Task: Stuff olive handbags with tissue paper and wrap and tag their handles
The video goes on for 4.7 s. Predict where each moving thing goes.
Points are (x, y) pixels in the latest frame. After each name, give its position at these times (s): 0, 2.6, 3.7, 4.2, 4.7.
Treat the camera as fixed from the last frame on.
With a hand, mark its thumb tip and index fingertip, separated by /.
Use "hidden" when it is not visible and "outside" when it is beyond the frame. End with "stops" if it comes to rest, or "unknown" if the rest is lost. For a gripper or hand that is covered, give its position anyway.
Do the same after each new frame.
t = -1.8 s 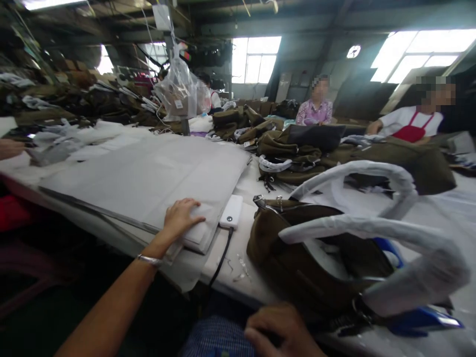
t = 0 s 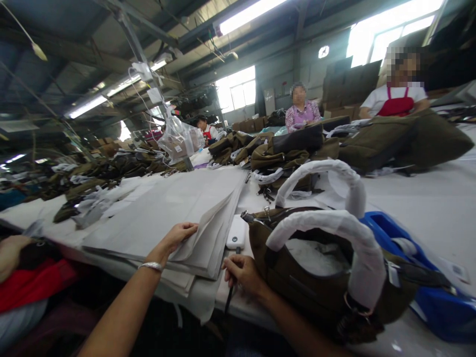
olive handbag with white-wrapped handles: (320, 278) (320, 278) (320, 278) (320, 278) (318, 311)
white tissue paper sheet: (175, 213) (210, 243) hidden (268, 275) (267, 242)
left hand: (202, 228)/(199, 231) (180, 225)/(174, 220) (238, 226)/(253, 205) unknown
right hand: (224, 258)/(222, 270) (237, 260)/(238, 264) unknown

